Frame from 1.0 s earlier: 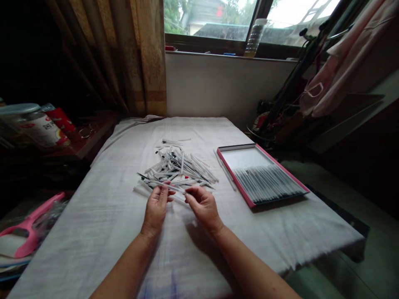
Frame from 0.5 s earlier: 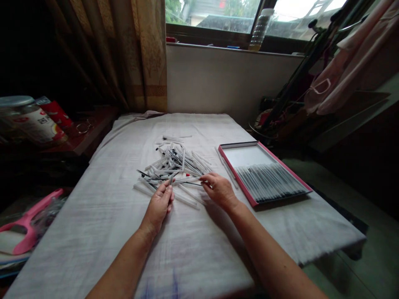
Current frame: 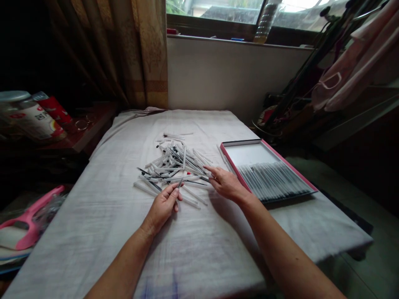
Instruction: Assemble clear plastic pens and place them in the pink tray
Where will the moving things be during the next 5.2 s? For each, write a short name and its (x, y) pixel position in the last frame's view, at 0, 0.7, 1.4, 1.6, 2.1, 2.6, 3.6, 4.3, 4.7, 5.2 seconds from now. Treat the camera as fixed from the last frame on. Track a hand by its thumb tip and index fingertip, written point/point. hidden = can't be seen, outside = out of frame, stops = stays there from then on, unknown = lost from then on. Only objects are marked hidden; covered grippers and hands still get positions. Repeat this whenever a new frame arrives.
clear plastic pen: (179, 186) (185, 193) (188, 198) (188, 199) (190, 189) (275, 168) hidden hidden hidden hidden
clear plastic pen: hidden hidden hidden hidden hidden hidden (183, 189) (167, 185) (164, 185) (166, 181)
left hand: (182, 189)/(183, 185) (188, 198)/(190, 191) (189, 202)/(194, 203) (188, 202)/(192, 207) (190, 196)/(189, 201) (190, 198)/(189, 201) (172, 182)/(175, 187) (166, 177)/(166, 176) (166, 177)/(168, 180) (168, 181)/(171, 177)
right hand: (209, 179)/(202, 171) (195, 181)/(195, 181) (193, 192)/(194, 191) (192, 193)/(194, 193) (193, 181)/(194, 184) (265, 156)/(266, 157) (189, 162)/(191, 163) (181, 190)/(176, 189) (188, 164)/(188, 165) (199, 159)/(198, 159)

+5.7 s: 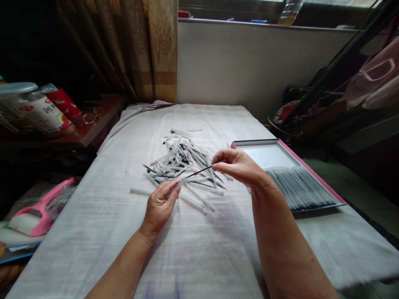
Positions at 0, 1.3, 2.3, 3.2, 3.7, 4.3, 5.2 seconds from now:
clear plastic pen: (176, 184) (176, 184) (153, 175) (160, 174) (163, 174) stops
black ink refill: (198, 172) (184, 180) hidden hidden hidden hidden hidden
left hand: (180, 189)/(182, 180) (177, 189)/(178, 181) (157, 177)/(158, 167) (162, 180)/(163, 170) stops
right hand: (212, 167)/(213, 167) (195, 182)/(183, 166) (196, 181)/(191, 181) (212, 162)/(210, 163) (208, 174)/(207, 173) (218, 162)/(219, 164) (208, 172)/(205, 173)

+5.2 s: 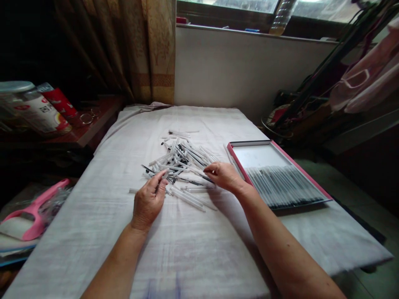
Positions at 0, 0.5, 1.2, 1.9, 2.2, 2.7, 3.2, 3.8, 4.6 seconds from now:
clear plastic pen: (165, 174) (159, 173) (168, 180) (185, 188) (187, 189) stops
small black pen end plug: hidden hidden (186, 174) (193, 186) stops
left hand: (164, 181)/(165, 171) (159, 178)/(159, 169) (170, 184)/(171, 176) (184, 194)/(187, 187) stops
right hand: (206, 172)/(203, 173) (180, 181)/(179, 182) (186, 181)/(181, 177) (193, 187)/(192, 184) (194, 189)/(190, 187) (195, 190)/(190, 189) (194, 189)/(192, 194) (195, 190)/(194, 194) (195, 191)/(192, 190)

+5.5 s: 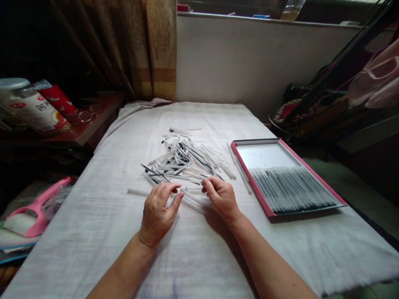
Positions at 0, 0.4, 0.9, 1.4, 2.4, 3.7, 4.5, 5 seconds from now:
clear plastic pen: (191, 190) (181, 188) (162, 181) (137, 184) (179, 186) (184, 193) (189, 194) (191, 196)
clear pen cap: hidden hidden hidden hidden (211, 166) (213, 177) (200, 187) (198, 193)
left hand: (182, 193)/(182, 187) (170, 181)/(170, 181) (159, 177)/(158, 172) (134, 172)/(139, 170) (178, 191)/(181, 183) (184, 197)/(186, 191) (187, 198)/(190, 193) (188, 201)/(192, 196)
right hand: (202, 182)/(202, 191) (194, 189)/(195, 200) (188, 182)/(189, 195) (147, 175)/(152, 166) (210, 169)/(205, 167) (213, 177)/(216, 175) (199, 189)/(197, 185) (201, 194)/(199, 196)

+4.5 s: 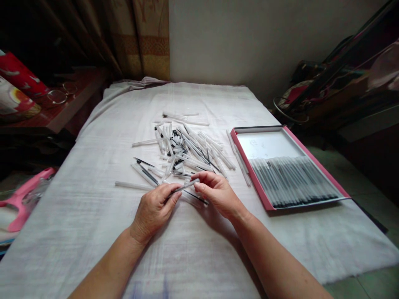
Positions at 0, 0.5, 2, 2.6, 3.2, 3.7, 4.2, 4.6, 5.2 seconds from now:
clear plastic pen: (181, 189) (183, 191) (187, 192) (194, 180) (312, 164) (307, 172) hidden hidden hidden
clear pen cap: (194, 182) (192, 187) (194, 189) (209, 174) (309, 150) hidden hidden hidden hidden
clear pen barrel: (189, 202) (189, 202) (189, 202) (189, 202) (189, 202) (189, 202) (189, 202) (180, 196) (151, 173)
black ink refill: (196, 197) (196, 197) (196, 197) (196, 197) (196, 197) (196, 197) (193, 194) (187, 186) (188, 184)
left hand: (179, 194)/(182, 187) (180, 197)/(185, 190) (183, 199)/(186, 192) (180, 194)/(183, 187) (178, 191)/(182, 186) (176, 189)/(180, 184) (174, 187)/(179, 183) (177, 187)/(179, 183) (153, 172)/(161, 173)
right hand: (192, 185)/(190, 179) (194, 189)/(193, 191) (190, 187)/(195, 200) (201, 176)/(199, 175) (307, 158)/(305, 158) (298, 160)/(296, 159) (208, 205)/(208, 203) (191, 186)/(192, 185) (194, 188)/(191, 187)

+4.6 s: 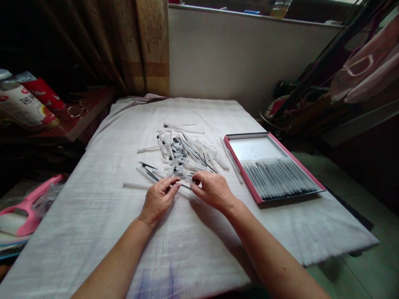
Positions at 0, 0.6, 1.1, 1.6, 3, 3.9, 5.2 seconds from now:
clear pen barrel: (181, 193) (158, 171) (170, 175) (176, 178) (160, 170) (175, 177) (180, 180)
black ink refill: (188, 187) (188, 185) (203, 164) (198, 165) hidden hidden hidden
small black pen end plug: hidden hidden hidden hidden hidden (193, 171) (189, 179)
left hand: (179, 184)/(180, 182) (160, 170)/(165, 172) (171, 179)/(173, 172) (175, 184)/(178, 176) (160, 174)/(162, 169) (172, 183)/(175, 176) (177, 187)/(181, 178)
right hand: (191, 184)/(192, 183) (193, 186)/(191, 186) (197, 169)/(197, 172) (193, 165)/(195, 165) (178, 167)/(179, 167) (191, 172)/(190, 167) (188, 181)/(188, 178)

